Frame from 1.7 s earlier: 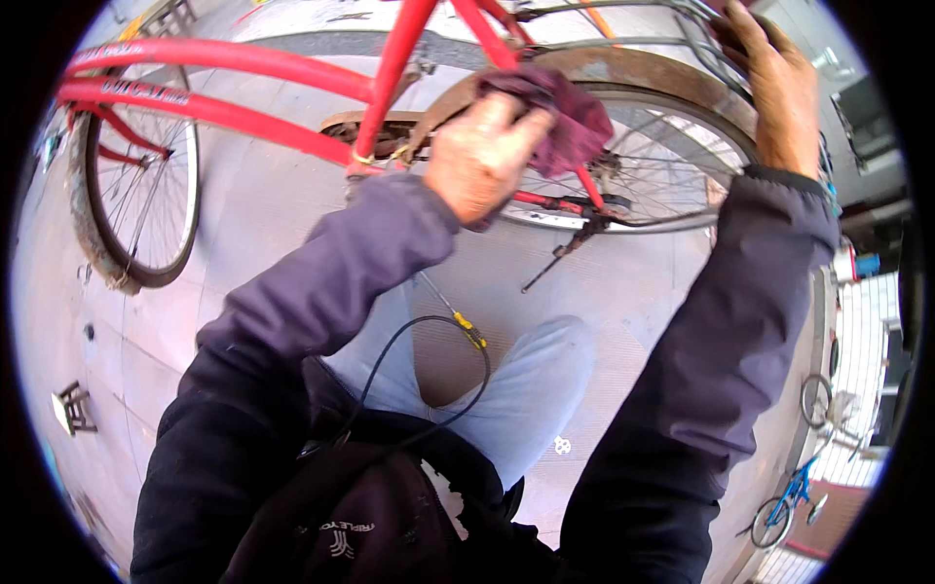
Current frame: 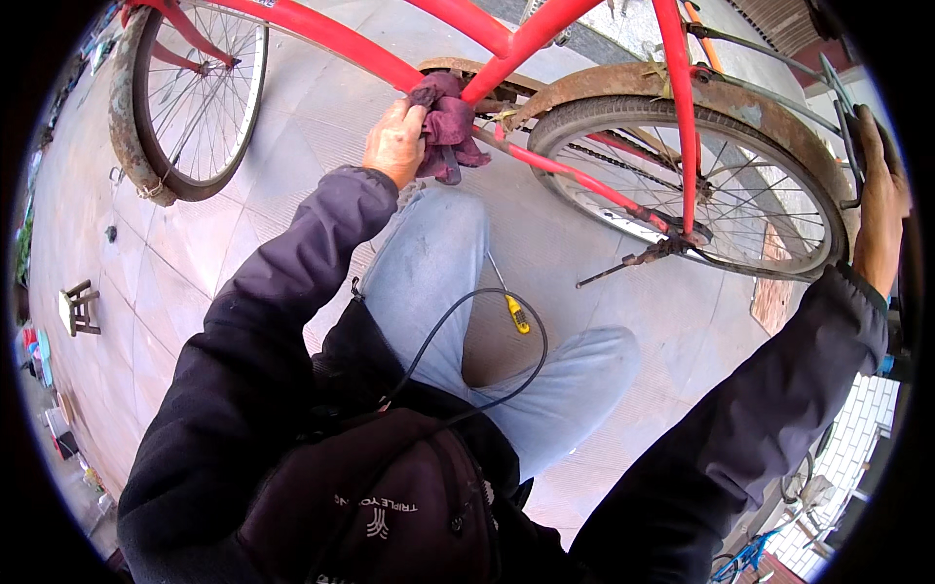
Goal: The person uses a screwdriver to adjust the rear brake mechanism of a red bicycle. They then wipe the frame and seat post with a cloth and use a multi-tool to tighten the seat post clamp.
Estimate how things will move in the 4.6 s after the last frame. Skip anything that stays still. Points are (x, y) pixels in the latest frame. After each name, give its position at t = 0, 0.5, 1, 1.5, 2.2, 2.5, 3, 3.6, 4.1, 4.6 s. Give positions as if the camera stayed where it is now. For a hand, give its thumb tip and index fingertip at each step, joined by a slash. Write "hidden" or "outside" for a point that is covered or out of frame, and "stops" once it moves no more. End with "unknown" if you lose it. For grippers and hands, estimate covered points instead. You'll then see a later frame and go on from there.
maroon cloth: (446, 127) (486, 142) (620, 189) (451, 135) (431, 71) (369, 53) outside (415, 6) outside outside
red bicycle: (485, 85) (473, 95) (482, 85) (492, 74) (475, 91) (480, 92) (483, 90) (510, 64) (489, 84) (538, 84)
left hand: (423, 136)/(432, 107) (509, 178)/(516, 165) (597, 222)/(608, 205) (413, 139)/(413, 117) (415, 88)/(416, 75) (347, 42)/(352, 25) unknown

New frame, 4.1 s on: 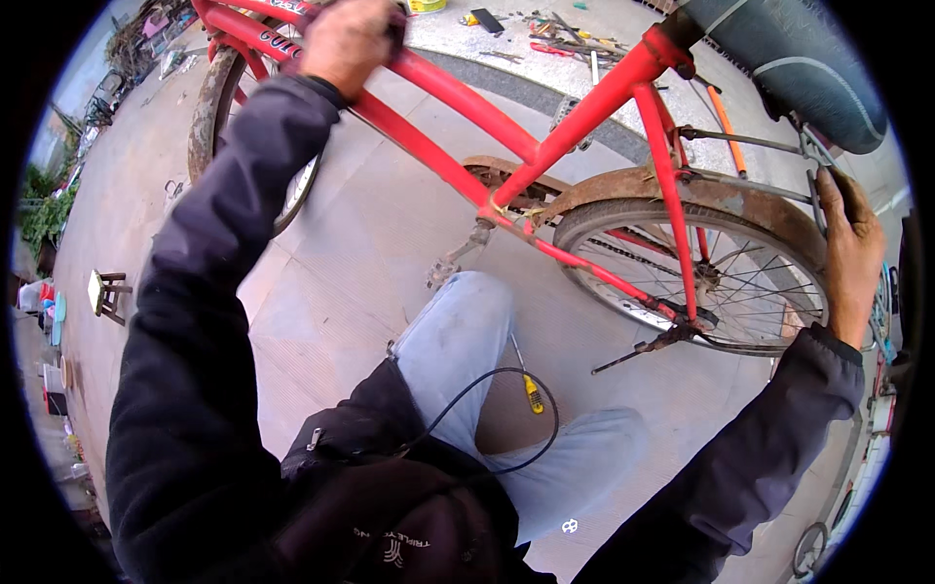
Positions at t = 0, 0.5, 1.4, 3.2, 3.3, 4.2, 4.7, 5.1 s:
maroon cloth: (392, 29) (632, 112) (644, 115) (611, 112) (616, 119) (642, 128) (612, 101) (578, 128)
red bicycle: (514, 187) (552, 189) (560, 201) (532, 201) (532, 201) (537, 205) (519, 170) (512, 201)
left hand: (376, 35)/(387, 15) (617, 42)/(616, 25) (652, 93)/(630, 33) (627, 112)/(613, 29) (636, 119)/(621, 34) (688, 45)/(673, 2) (685, 53)/(691, 50) (588, 110)/(587, 76)

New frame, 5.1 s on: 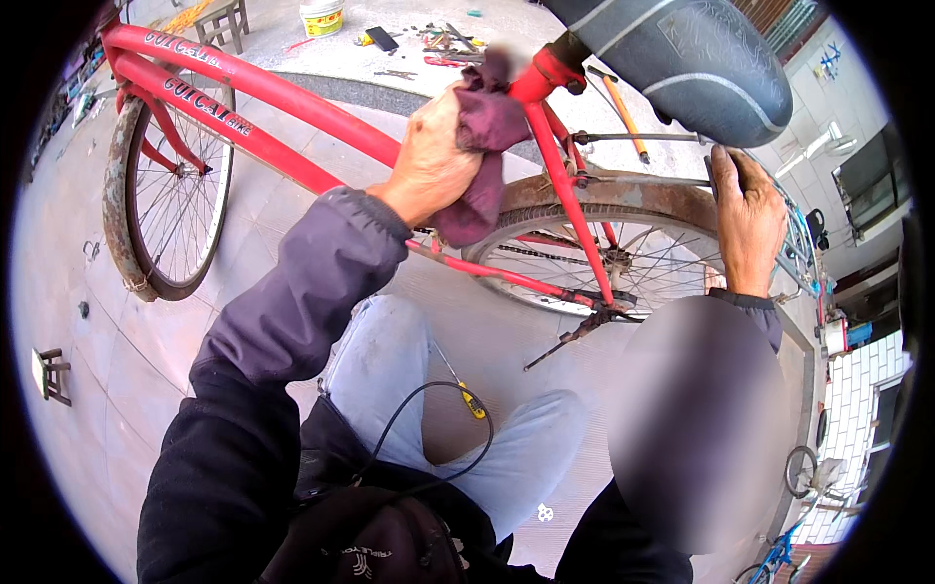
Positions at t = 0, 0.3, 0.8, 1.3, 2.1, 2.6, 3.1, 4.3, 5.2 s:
maroon cloth: (482, 149) (499, 148) (495, 146) (510, 151) (509, 151) (509, 153) (479, 166) (454, 179) (429, 242)
red bicycle: (424, 226) (423, 230) (424, 218) (435, 223) (436, 227) (435, 222) (417, 217) (416, 228) (418, 205)
left hand: (491, 130)/(489, 97) (518, 121)/(516, 90) (534, 115)/(530, 88) (536, 125)/(529, 88) (542, 125)/(528, 88) (534, 127)/(528, 90) (506, 149)/(500, 111) (444, 172)/(447, 153) (414, 266)/(421, 225)
right hand: (719, 153)/(726, 154) (718, 156)/(725, 155) (720, 154)/(728, 156) (584, 110)/(597, 112) (576, 89)/(586, 105) (575, 112)/(589, 117) (572, 179)/(574, 158) (563, 181)/(571, 160) (565, 173)/(571, 151)

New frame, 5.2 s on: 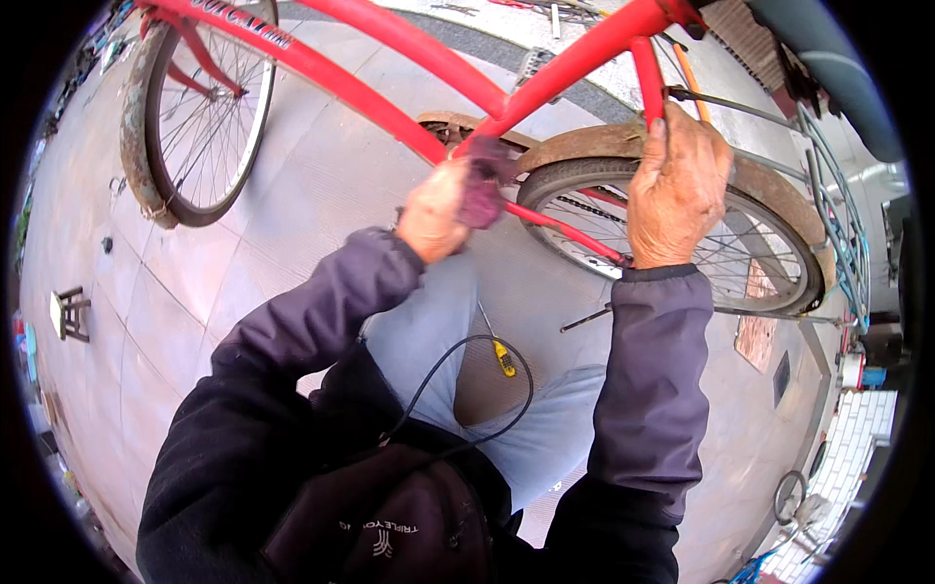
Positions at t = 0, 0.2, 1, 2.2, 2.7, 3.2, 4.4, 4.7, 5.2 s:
maroon cloth: (485, 181) (573, 165) (457, 162) (279, 27) (259, 17) (448, 136) (453, 96) (459, 105) (456, 95)
red bicycle: (482, 134) (461, 147) (478, 136) (452, 149) (459, 147) (474, 143) (486, 143) (481, 147) (490, 146)
left hand: (464, 205)/(478, 161) (541, 185)/(560, 133) (448, 188)/(438, 174) (253, 6)/outside (245, 10)/outside (418, 146)/(429, 119) (453, 47)/(461, 8) (472, 51)/(467, 21) (468, 49)/(459, 26)
right hand: (657, 126)/(667, 103) (654, 129)/(666, 105) (660, 130)/(670, 107) (668, 131)/(678, 109) (669, 134)/(677, 112) (656, 128)/(668, 103) (666, 144)/(682, 121) (596, 222)/(617, 218) (580, 157)/(608, 174)

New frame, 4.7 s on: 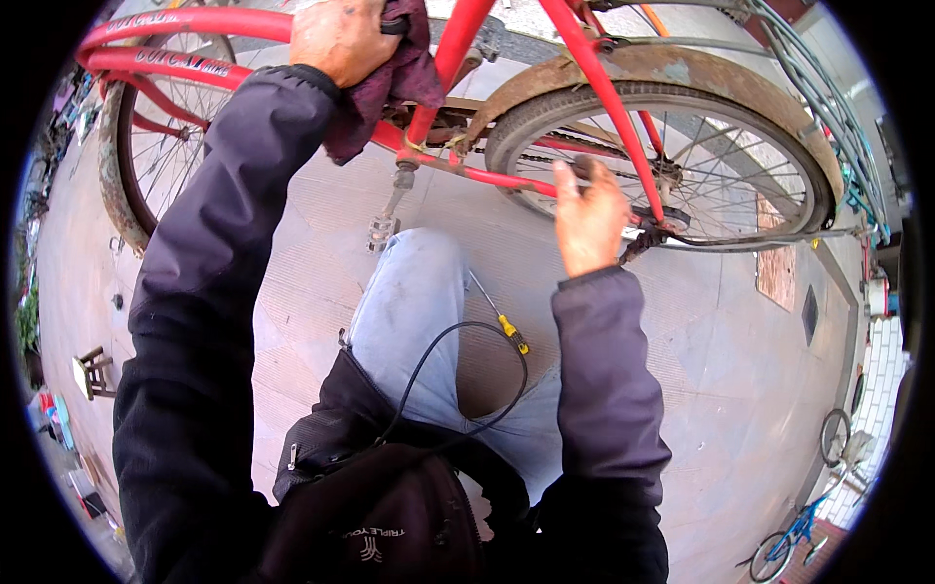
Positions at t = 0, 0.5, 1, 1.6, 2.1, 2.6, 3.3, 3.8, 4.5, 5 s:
maroon cloth: (392, 85) (385, 76) (376, 74) (370, 75) (372, 75) (372, 77) (343, 84) (295, 86) (266, 98) (265, 95)
red bicycle: (424, 120) (428, 116) (430, 117) (433, 119) (431, 118) (436, 116) (400, 115) (496, 137) stops
left hand: (389, 31)/(378, 5) (385, 30)/(371, 11) (376, 25)/(365, 3) (375, 27)/outside (375, 24)/outside (376, 26)/(361, 9) (333, 35)/outside (297, 23)/outside (255, 29)/(270, 16) (253, 26)/(266, 13)
right hand: (559, 168)/(584, 160) (526, 105)/(564, 117) (525, 101)/(551, 117) (523, 98)/(567, 104) (523, 91)/(555, 112) (524, 100)/(572, 105) (786, 251)/(784, 247) (799, 226)/(789, 212) (805, 220)/(799, 205) (799, 220)/(795, 206)

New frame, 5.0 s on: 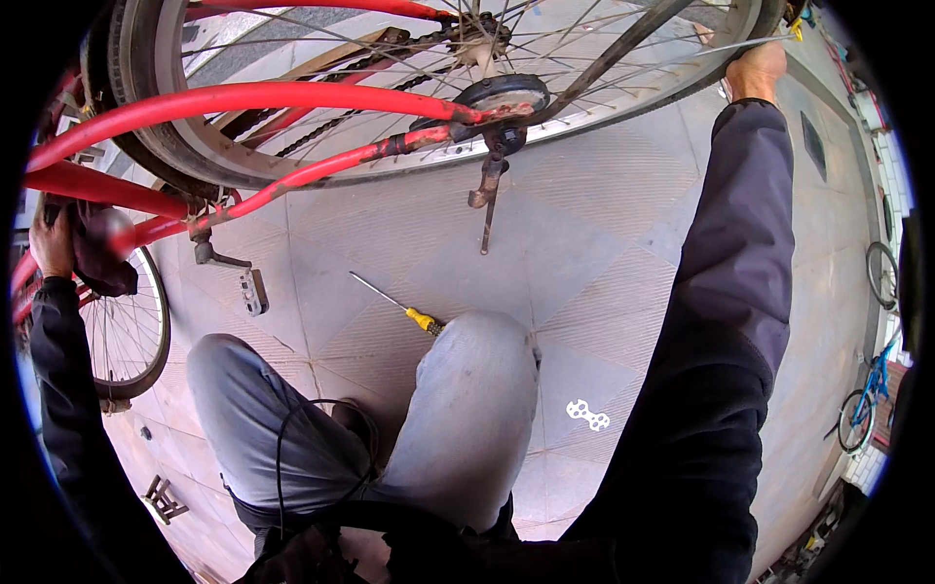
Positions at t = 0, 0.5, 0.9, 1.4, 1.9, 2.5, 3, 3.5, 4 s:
maroon cloth: (101, 248) (106, 247) (111, 242) (119, 221) (115, 246) (106, 271) (97, 278) (107, 268) (107, 251)
red bicycle: (161, 204) (162, 207) (172, 205) (174, 202) (133, 213) (163, 197) (156, 200) (148, 213) (171, 201)
left hand: (58, 214)/(59, 197) (65, 213)/(56, 193) (69, 201)/(55, 181) (85, 190)/(72, 168) (76, 202)/(60, 185) (69, 221)/(62, 207) (61, 225)/(58, 207) (67, 215)/(67, 199) (70, 196)/(73, 176)
right hand: (767, 23)/(751, 6) (760, 21)/(734, 2) (754, 39)/(731, 25) (729, 108)/(716, 117) (757, 39)/(743, 33) outside/(688, 2) outside outside (737, 96)/(725, 100)

